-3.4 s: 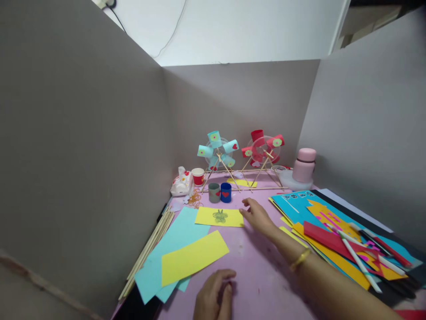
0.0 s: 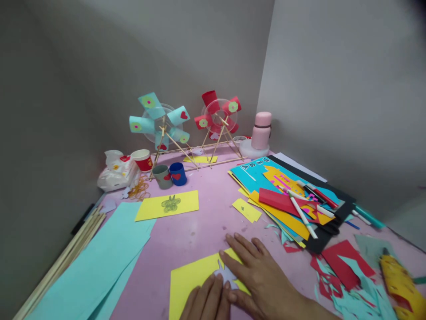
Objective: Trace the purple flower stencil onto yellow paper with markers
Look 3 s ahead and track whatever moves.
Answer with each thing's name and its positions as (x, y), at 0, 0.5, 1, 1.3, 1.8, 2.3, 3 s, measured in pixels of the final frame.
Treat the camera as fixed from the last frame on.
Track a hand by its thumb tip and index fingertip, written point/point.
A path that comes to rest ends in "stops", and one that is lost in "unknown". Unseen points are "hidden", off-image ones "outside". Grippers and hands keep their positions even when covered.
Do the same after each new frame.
right hand: (224, 295)/(216, 258) (230, 312)/(219, 275) (230, 313)/(219, 273) stops

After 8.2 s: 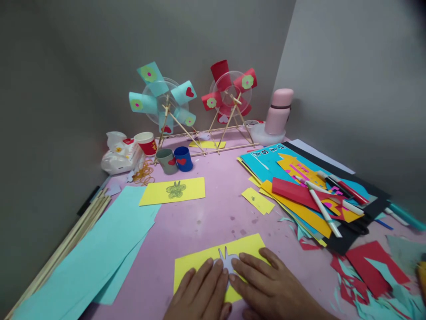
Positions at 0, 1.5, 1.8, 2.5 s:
purple paper stencil: (226, 268) hidden (248, 300) (222, 264)
right hand: (237, 308)/(231, 281) (247, 298)/(235, 258) (248, 290)/(249, 289) (244, 257)/(240, 256)

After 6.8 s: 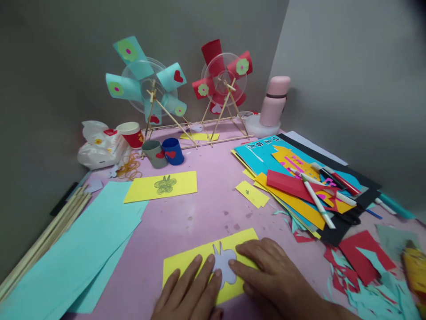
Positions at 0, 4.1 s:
right hand: (248, 275)/(233, 267) (237, 277)/(226, 263)

